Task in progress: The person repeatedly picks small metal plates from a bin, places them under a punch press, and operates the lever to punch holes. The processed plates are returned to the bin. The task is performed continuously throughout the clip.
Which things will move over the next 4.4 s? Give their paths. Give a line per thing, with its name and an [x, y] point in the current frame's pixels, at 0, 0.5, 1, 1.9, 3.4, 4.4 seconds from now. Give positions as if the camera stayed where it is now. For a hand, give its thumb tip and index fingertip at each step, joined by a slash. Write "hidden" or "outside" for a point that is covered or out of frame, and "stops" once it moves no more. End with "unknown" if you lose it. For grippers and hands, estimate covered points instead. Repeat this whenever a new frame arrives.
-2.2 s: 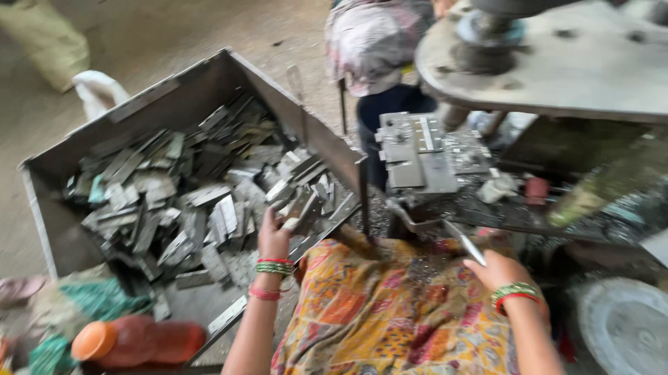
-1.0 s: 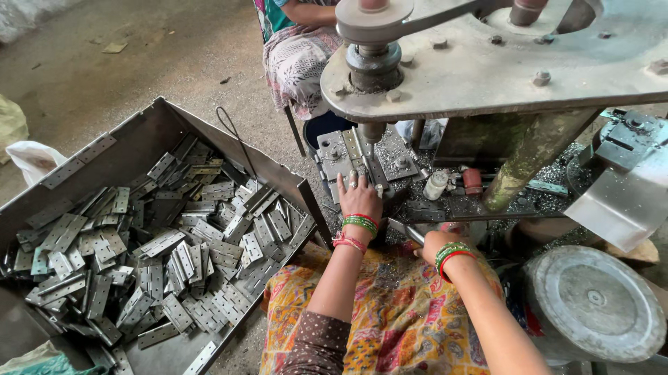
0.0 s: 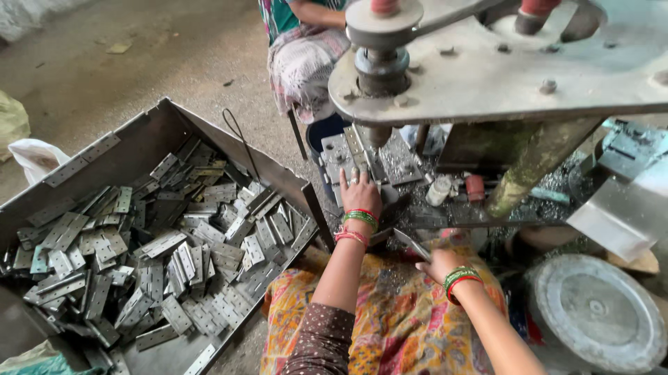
metal hinge plate: [363, 164] [362, 157] [358, 145] [361, 196] [367, 170] [362, 157]
left hand: [370, 184]/[369, 183] [367, 181]/[366, 181] [364, 172]/[365, 172] [358, 199]/[356, 190] [380, 195]/[372, 190] [367, 181]/[366, 180]
right hand: [418, 261]/[430, 264] [417, 265]/[431, 265] [418, 265]/[431, 267] [428, 228]/[439, 231] [420, 271]/[432, 271] [418, 267]/[431, 267]

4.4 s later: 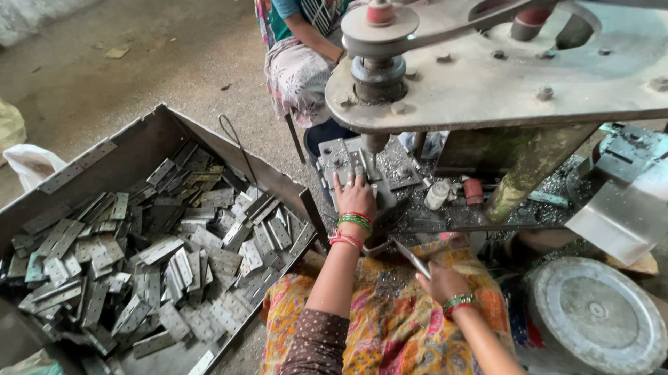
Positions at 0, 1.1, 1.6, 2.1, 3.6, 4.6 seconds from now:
metal press lever handle: [411, 257] [424, 243] [426, 241] [422, 248] [421, 251] [417, 248]
metal hinge plate: hidden hidden [161, 282] [208, 269] [361, 194] [378, 183]
left hand: [367, 189]/[366, 187] [194, 281]/[174, 280] [187, 285]/[169, 280] [215, 282]/[200, 270] [354, 216]/[364, 199] [383, 192]/[387, 185]
right hand: [419, 274]/[432, 274] [427, 262]/[450, 264] [429, 260]/[453, 263] [426, 265]/[444, 265] [422, 268]/[436, 266] [423, 267]/[437, 265]

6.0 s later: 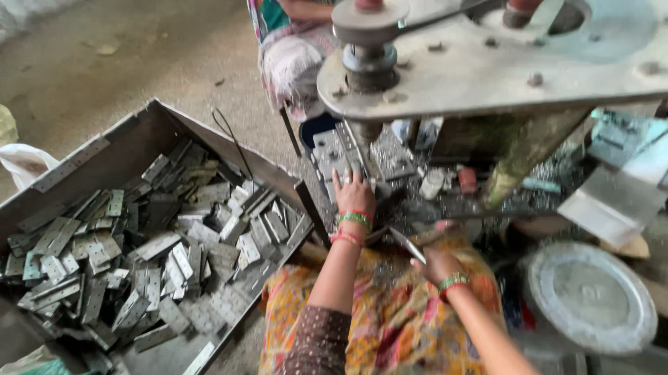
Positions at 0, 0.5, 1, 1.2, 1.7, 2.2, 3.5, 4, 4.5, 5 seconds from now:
metal press lever handle: [408, 245] [409, 241] [406, 236] [409, 238] [410, 239] [419, 229] [411, 240] [409, 235] [407, 232] [405, 227]
metal hinge plate: [359, 164] [357, 155] [353, 146] [354, 148] [354, 137] [391, 199] [363, 163] [360, 153] [358, 149] [354, 140]
left hand: [367, 186]/[364, 187] [365, 184]/[362, 178] [358, 173]/[357, 168] [361, 180]/[360, 178] [360, 167]/[361, 171] [385, 212]/[382, 204] [376, 183]/[367, 173] [369, 173]/[366, 168] [364, 172]/[363, 170] [362, 172]/[363, 172]
right hand: [415, 261]/[426, 262] [416, 258]/[430, 260] [411, 252]/[424, 255] [413, 260]/[427, 266] [416, 258]/[429, 261] [420, 218]/[436, 213] [413, 252]/[427, 240] [417, 253]/[429, 253] [413, 251]/[425, 253] [410, 247]/[424, 247]

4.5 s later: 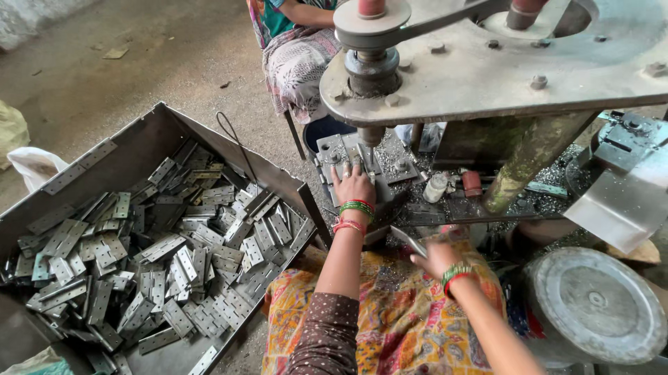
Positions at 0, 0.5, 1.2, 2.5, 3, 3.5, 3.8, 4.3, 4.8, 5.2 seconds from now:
metal press lever handle: [409, 241] [407, 236] [419, 233] [414, 245] [409, 243] [408, 239] [414, 254] [414, 255] [414, 252] [410, 237]
metal hinge plate: hidden hidden hidden [371, 184] [365, 180] [364, 179] [365, 175] [362, 168] [360, 162] [359, 160]
left hand: [366, 180]/[365, 178] [364, 180]/[365, 181] [239, 274]/[223, 269] [389, 205]/[386, 197] [375, 198]/[371, 193] [375, 196]/[370, 193] [375, 192]/[371, 189] [371, 184]/[368, 181] [365, 186]/[366, 187] [368, 187]/[365, 187]
right hand: [414, 260]/[427, 262] [411, 257]/[426, 256] [423, 250]/[441, 249] [416, 262]/[432, 260] [415, 263]/[434, 264] [413, 259]/[431, 258] [420, 269]/[431, 272] [421, 268]/[434, 272] [418, 264]/[436, 267] [416, 257]/[433, 258]

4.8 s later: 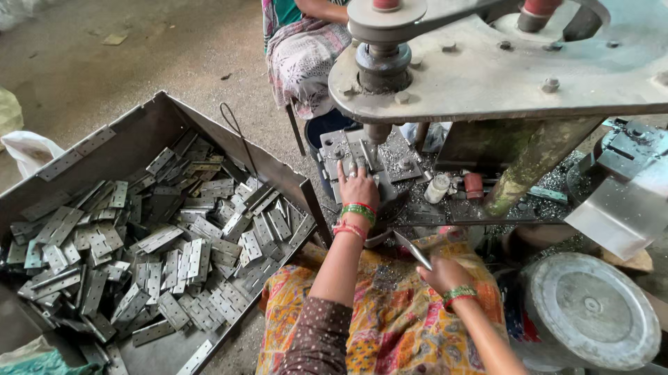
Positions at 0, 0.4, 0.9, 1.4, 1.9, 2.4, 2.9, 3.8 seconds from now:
metal press lever handle: [412, 249] [408, 234] [409, 239] [411, 246] [414, 235] [415, 238] [409, 238] [410, 239]
metal hinge plate: [362, 156] [362, 154] [361, 153] [363, 147] [401, 200] [366, 181] [369, 173] [366, 155]
left hand: [367, 181]/[367, 182] [369, 182]/[366, 182] [370, 178]/[368, 174] [369, 171]/[369, 174] [392, 209]/[393, 202] [362, 194]/[354, 178] [380, 191]/[374, 179] [378, 184]/[372, 182]
right hand: [416, 261]/[433, 265] [413, 254]/[430, 256] [415, 256]/[431, 259] [416, 259]/[432, 256] [428, 230]/[440, 227] [429, 236]/[439, 234] [419, 246]/[431, 243] [415, 266]/[427, 266]

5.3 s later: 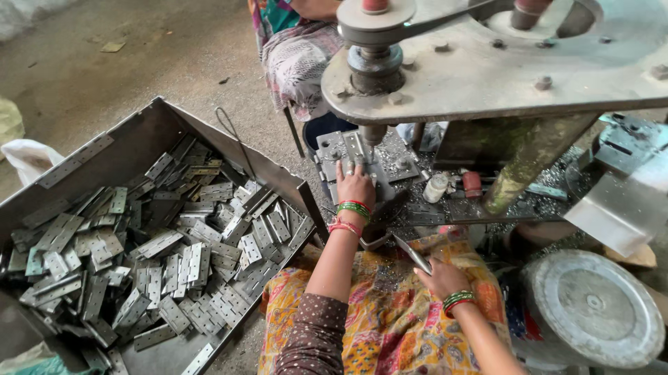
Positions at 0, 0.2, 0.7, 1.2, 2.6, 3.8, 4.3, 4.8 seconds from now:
metal press lever handle: [412, 253] [415, 251] [424, 231] [417, 233] [413, 244] stops
metal hinge plate: hidden hidden [186, 257] [240, 225] [365, 169] [361, 165] [357, 153] [359, 148]
left hand: [372, 176]/[368, 176] [355, 199]/[356, 186] [193, 260]/[183, 256] [232, 238]/[222, 221] [374, 190]/[369, 182] [366, 185]/[366, 181] [365, 179]/[363, 179] [368, 179]/[366, 180]
right hand: [419, 267]/[431, 265] [420, 269]/[438, 274] [427, 249]/[449, 251] [421, 251]/[439, 251] [419, 263]/[433, 268] [419, 259]/[433, 264] [417, 259]/[433, 259] [419, 265]/[432, 266]

